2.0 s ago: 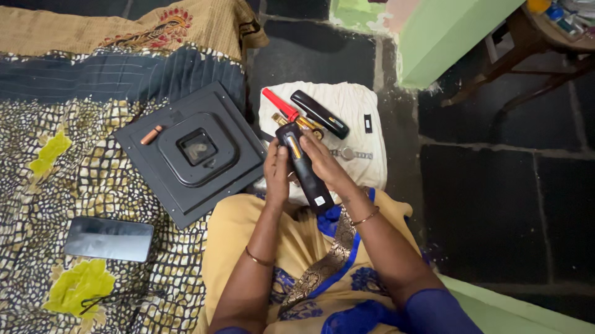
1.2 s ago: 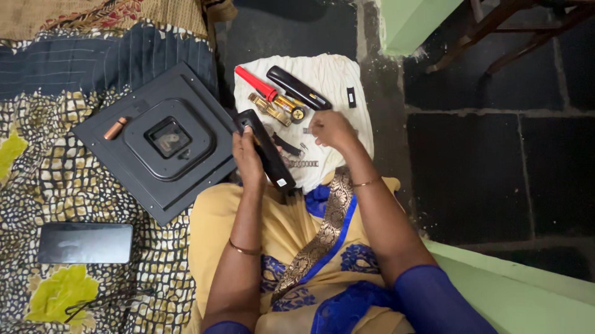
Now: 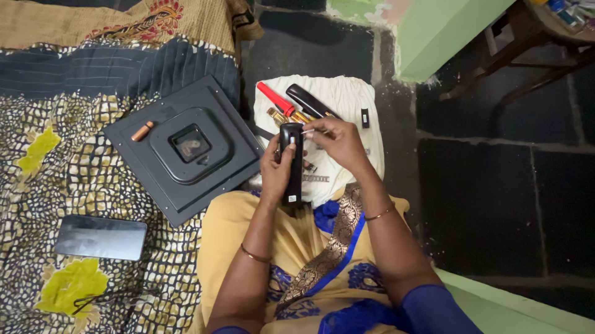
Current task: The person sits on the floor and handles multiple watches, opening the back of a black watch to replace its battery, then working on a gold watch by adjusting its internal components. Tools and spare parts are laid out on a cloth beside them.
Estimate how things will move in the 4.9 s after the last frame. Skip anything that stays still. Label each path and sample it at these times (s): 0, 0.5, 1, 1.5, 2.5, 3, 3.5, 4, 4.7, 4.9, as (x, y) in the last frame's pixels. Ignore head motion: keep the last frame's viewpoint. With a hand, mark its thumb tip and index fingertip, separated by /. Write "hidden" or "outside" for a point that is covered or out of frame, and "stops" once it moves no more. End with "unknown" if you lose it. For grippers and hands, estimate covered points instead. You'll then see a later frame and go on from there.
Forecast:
small metal pin tool: (306, 132) (299, 137) (298, 137) (298, 138) (298, 141) (300, 140) (301, 141) hidden hidden hidden
left hand: (292, 146)/(291, 134) (296, 147)/(295, 135) (296, 146)/(296, 136) (296, 147)/(296, 136) (299, 151)/(288, 131) (302, 152)/(291, 131) (302, 152)/(291, 131) (289, 145)/(287, 127) (285, 142)/(278, 123) (287, 143)/(281, 124)
right hand: (309, 136)/(305, 128) (304, 137)/(302, 130) (302, 137)/(302, 131) (303, 138)/(301, 131) (303, 136)/(300, 134) (307, 136)/(303, 133) (309, 135)/(305, 132) (326, 118)/(319, 125) (291, 138)/(294, 131) (295, 136)/(299, 132)

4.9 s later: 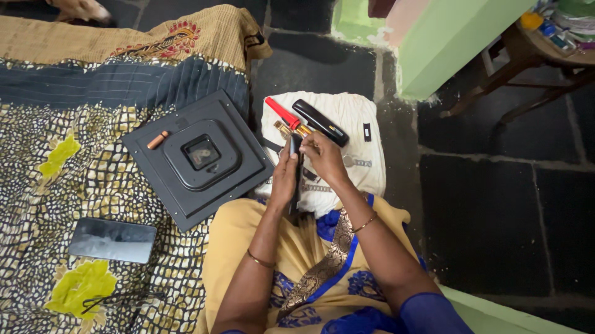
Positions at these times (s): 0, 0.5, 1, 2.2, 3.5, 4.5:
gold AAA battery: hidden hidden (296, 147) (369, 116) (368, 130) (368, 132)
left hand: (294, 155)/(289, 137) (287, 151)/(283, 136) (288, 154)/(286, 138) (280, 151)/(290, 148) (280, 151)/(290, 147) (295, 155)/(301, 152)
right hand: (302, 148)/(305, 145) (298, 152)/(295, 139) (296, 150)/(297, 144) (369, 121)/(378, 120) (356, 129)/(367, 135) (322, 149)/(322, 149)

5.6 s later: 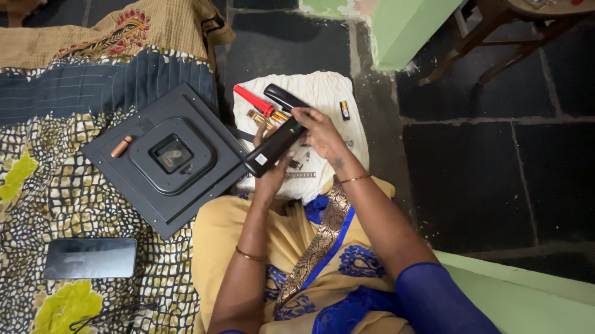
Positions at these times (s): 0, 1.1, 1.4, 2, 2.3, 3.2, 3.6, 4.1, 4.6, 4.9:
black remote control with white sticker: (276, 147) (257, 132) (235, 135) (227, 137) (225, 138) (226, 141) (263, 131) (251, 126) (234, 129) (234, 137)
gold AAA battery: hidden hidden (260, 149) hidden hidden (245, 155) hidden hidden hidden (289, 130)
left hand: (292, 155)/(264, 127) (263, 145)/(249, 127) (233, 143)/(240, 127) (213, 147)/(234, 129) (212, 147)/(233, 129) (212, 149)/(232, 129) (269, 147)/(251, 126) (264, 140)/(241, 127) (242, 139)/(230, 133) (236, 141)/(232, 134)
right hand: (298, 112)/(294, 112) (271, 138)/(263, 145) (267, 140)/(265, 140) (248, 177)/(238, 146) (250, 175)/(239, 151) (271, 129)/(260, 130) (267, 148)/(254, 154) (263, 149)/(255, 158) (269, 158)/(265, 159) (298, 130)/(291, 127)

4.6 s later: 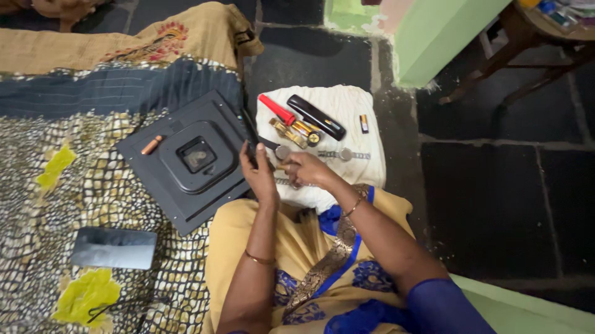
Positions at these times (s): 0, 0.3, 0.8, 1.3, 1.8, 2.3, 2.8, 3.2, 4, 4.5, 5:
black remote control with white sticker: (253, 137) (253, 145) (252, 148) (250, 145) (249, 146) (253, 146) (264, 146) (262, 143) (305, 106) (345, 103) (339, 108)
gold AAA battery: hidden (307, 141) (369, 109) (369, 118) (366, 120) stops
left hand: (260, 147)/(249, 141) (255, 148)/(251, 143) (252, 148)/(249, 143) (250, 148)/(255, 146) (245, 149)/(258, 149) (249, 147)/(267, 145) (259, 150)/(269, 139) (260, 150)/(271, 143) stops
right hand: (284, 167)/(280, 168) (314, 141)/(307, 138) (367, 113)/(369, 109) (367, 117)/(370, 114) (369, 119)/(370, 115) (367, 109)/(370, 104) (298, 143)/(295, 131) (281, 168)/(281, 143) (313, 134)/(324, 113) (348, 124)/(360, 105) (347, 124)/(352, 107)

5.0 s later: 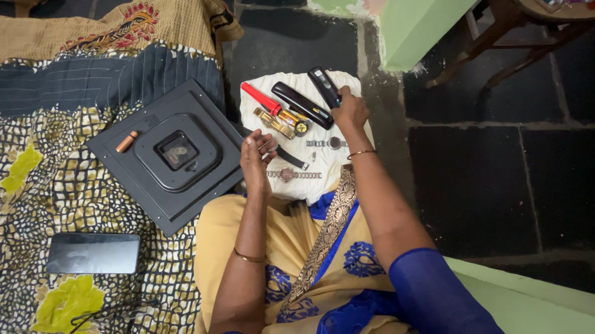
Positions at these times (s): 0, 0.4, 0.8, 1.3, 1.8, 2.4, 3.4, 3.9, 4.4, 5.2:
black strap wristwatch: (270, 145) (270, 145) (270, 145) (270, 145) (266, 144) (265, 137) (261, 141) (257, 142) (252, 143) (246, 147)
round silver watch back cover: (270, 143) (270, 143) (270, 143) (270, 143) (269, 139) (268, 135) (263, 139) (261, 140) (282, 113) hidden
left hand: (249, 139)/(260, 132) (244, 140)/(255, 132) (228, 144)/(238, 136) (215, 153)/(223, 143) (221, 150)/(230, 142) (234, 145)/(247, 141) (249, 141)/(261, 137) (247, 140)/(261, 139) (239, 139)/(251, 128) (232, 140)/(249, 125)
right hand: (337, 111)/(341, 93) (338, 110)/(341, 93) (337, 111)/(340, 93) (300, 121)/(301, 107) (267, 156)/(265, 139) (266, 145)/(266, 126) (263, 151)/(262, 128) (261, 137)/(267, 133) (288, 112)/(288, 110) (270, 144)/(268, 148)

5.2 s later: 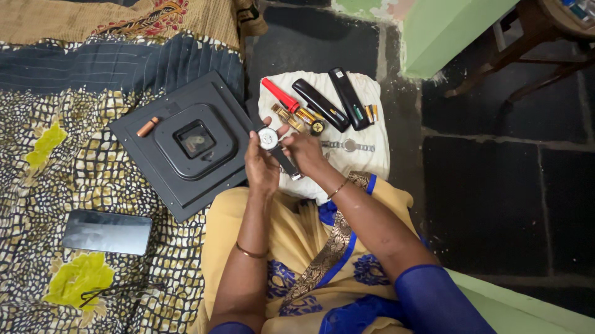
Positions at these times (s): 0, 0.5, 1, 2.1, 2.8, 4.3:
small metal pin tool: hidden (295, 119) (281, 136) hidden hidden (302, 126)
left hand: (251, 133)/(268, 119) (254, 134)/(274, 123) (267, 137)/(279, 133) (271, 140)/(280, 136) (271, 136)/(278, 129) (279, 146)/(283, 123)
right hand: (287, 140)/(285, 144) (301, 123)/(299, 118) (285, 140)/(281, 137) (283, 142)/(278, 140) (282, 139)/(281, 136) (309, 126)/(305, 122)

